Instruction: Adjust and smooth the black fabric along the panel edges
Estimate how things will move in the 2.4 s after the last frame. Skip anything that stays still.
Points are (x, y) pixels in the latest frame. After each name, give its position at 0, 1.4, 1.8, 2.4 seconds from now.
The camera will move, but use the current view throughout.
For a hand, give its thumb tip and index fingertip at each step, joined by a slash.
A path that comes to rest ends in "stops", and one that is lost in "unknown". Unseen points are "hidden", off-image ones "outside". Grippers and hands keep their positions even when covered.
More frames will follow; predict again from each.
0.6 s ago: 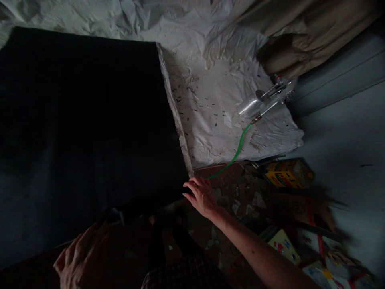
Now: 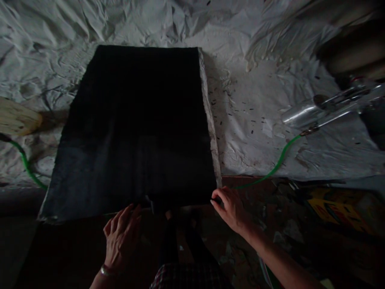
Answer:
right hand: (214, 201)/(213, 199) (218, 198)/(219, 200) (217, 199)/(217, 201) (194, 204)/(187, 196)

